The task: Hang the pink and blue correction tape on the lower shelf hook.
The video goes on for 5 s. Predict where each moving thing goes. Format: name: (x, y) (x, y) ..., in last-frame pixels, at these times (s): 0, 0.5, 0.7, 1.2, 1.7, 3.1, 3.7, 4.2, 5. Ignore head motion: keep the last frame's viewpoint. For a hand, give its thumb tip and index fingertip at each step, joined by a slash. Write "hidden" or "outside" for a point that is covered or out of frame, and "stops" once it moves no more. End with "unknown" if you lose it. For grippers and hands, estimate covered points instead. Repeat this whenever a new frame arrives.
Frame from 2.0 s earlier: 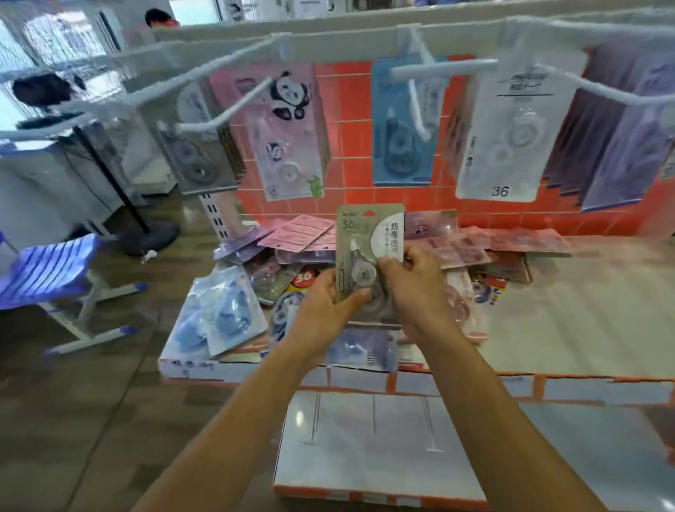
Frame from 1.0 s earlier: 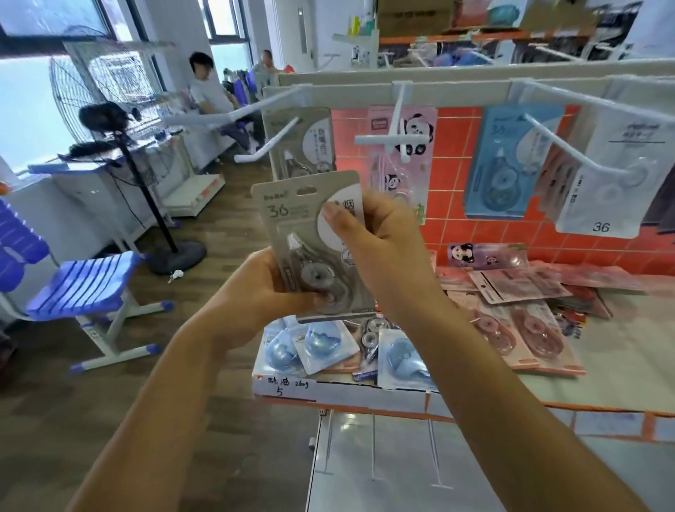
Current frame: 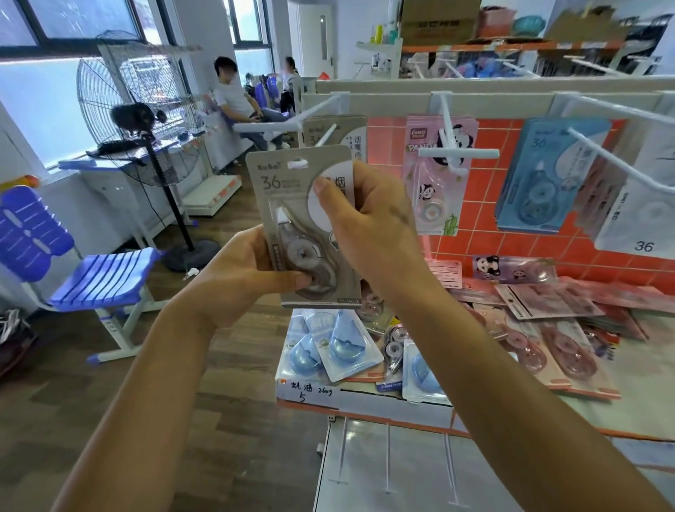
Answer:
gray correction tape pack: (307, 227) (332, 184) (337, 173) (335, 180) stops
light blue correction tape pack: (345, 342) (345, 342) (345, 342) (345, 342) (339, 333) (437, 372) (415, 488) outside (375, 508)
left hand: (311, 287)/(315, 246) (332, 208)/(314, 191) (337, 192)/(315, 181) (327, 303)/(307, 315) (316, 320)/(304, 335) (403, 429)/(411, 405) outside outside outside
right hand: (319, 180)/(313, 200) (338, 148)/(348, 169) (344, 139)/(348, 167) (351, 289)/(355, 290) (353, 327)/(357, 322) (450, 331)/(446, 339) (443, 413)/(430, 439) (393, 477)/(387, 494) (393, 491)/(388, 501)

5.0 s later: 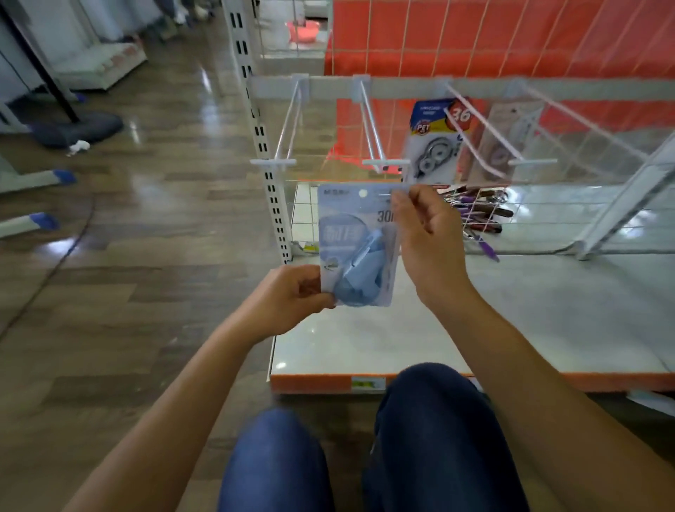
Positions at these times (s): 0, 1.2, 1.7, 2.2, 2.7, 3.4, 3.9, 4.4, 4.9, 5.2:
light blue correction tape pack: (359, 245) (364, 176) (355, 143) (357, 136) stops
left hand: (334, 302)/(337, 293) (349, 214)/(343, 224) (340, 176)/(334, 179) (341, 227)/(333, 222) (369, 136)/(367, 133) unknown
right hand: (394, 189)/(385, 203) (388, 125)/(386, 136) (382, 102)/(382, 115) (354, 217)/(359, 208) (388, 120)/(378, 142) unknown

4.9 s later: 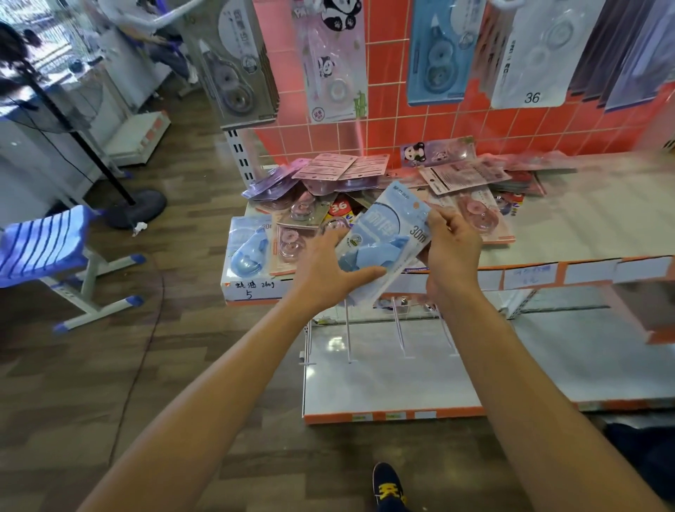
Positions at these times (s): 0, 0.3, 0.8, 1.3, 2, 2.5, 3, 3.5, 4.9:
light blue correction tape pack: (382, 243) (365, 275) (342, 337) (348, 376) (352, 383) (349, 368) (348, 361) (348, 358) (344, 295)
left hand: (384, 268)/(349, 231) (357, 325)/(345, 281) (334, 377)/(335, 363) (343, 408)/(342, 390) (350, 403)/(350, 389) (348, 385)/(348, 374) (348, 377)/(347, 363) (349, 371)/(346, 356) (344, 308)/(337, 297)
right hand: (428, 215)/(420, 214) (403, 231)/(397, 230) (367, 289)/(359, 295) (366, 338)/(358, 343) (365, 357)/(360, 361) (362, 349)/(358, 355) (358, 344)/(355, 347) (359, 343)/(357, 346) (354, 295)/(360, 292)

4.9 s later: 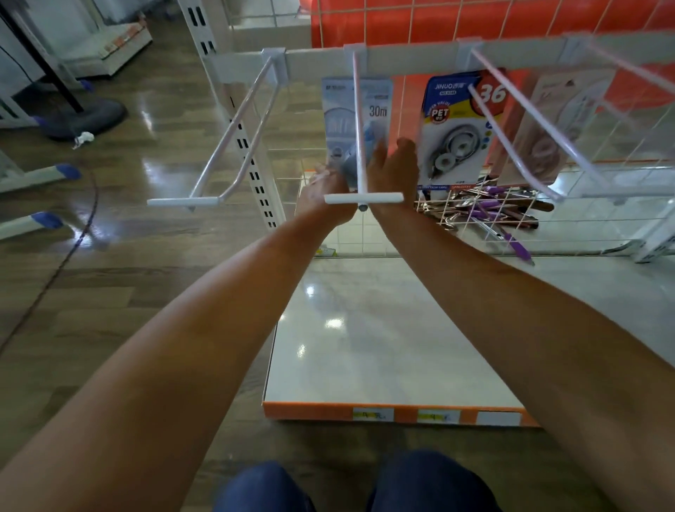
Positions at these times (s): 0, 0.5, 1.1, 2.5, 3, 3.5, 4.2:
left hand: (352, 194)/(339, 175) (345, 276)/(335, 262) unknown
right hand: (377, 139)/(390, 145) (358, 249)/(363, 264) unknown

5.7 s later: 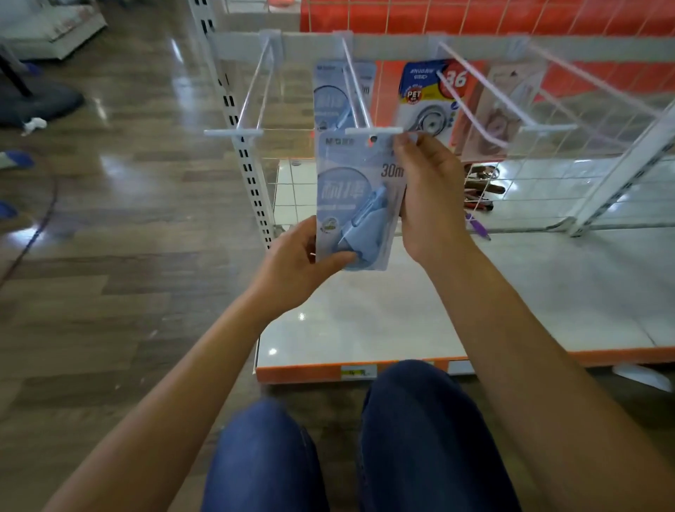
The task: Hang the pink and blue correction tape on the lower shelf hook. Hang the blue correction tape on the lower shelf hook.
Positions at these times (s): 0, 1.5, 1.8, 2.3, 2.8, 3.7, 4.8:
light blue correction tape pack: (359, 200) (343, 106) stops
left hand: (359, 255)/(346, 234) (337, 181)/(314, 164) (333, 248)/(310, 235) outside unknown
right hand: (390, 137)/(384, 141) (350, 162)/(366, 160) (339, 240)/(351, 228) outside unknown

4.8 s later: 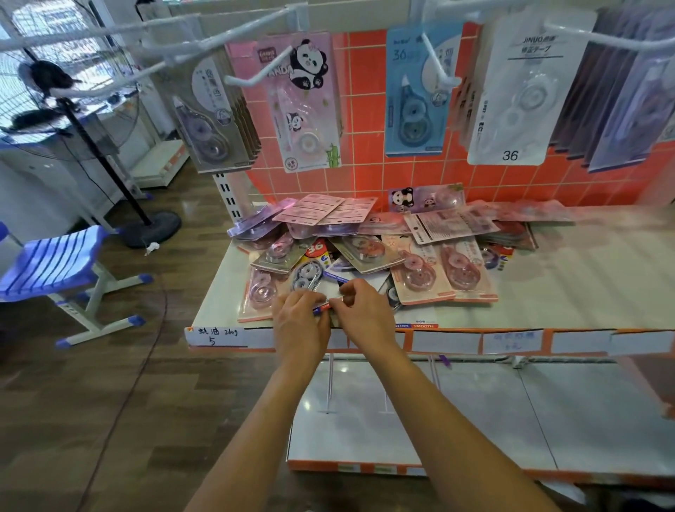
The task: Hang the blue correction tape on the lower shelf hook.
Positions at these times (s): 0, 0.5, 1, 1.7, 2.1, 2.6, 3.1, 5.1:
red, blue and white 36 correction tape pack: (313, 277) (316, 276) (326, 301) (326, 290) (320, 394) (366, 490) (380, 449) (379, 337)
left hand: (324, 310)/(320, 297) (313, 297)/(315, 289) (295, 291)/(312, 269) (319, 336)/(317, 320) (294, 481)/(292, 438) outside (372, 471)/(370, 462) (370, 371)/(357, 367)
right hand: (331, 296)/(340, 287) (340, 293)/(338, 284) (363, 271)/(350, 267) (377, 321)/(371, 300) (345, 417)/(333, 416) (399, 458)/(395, 460) (389, 428)/(389, 426) (386, 367)/(399, 359)

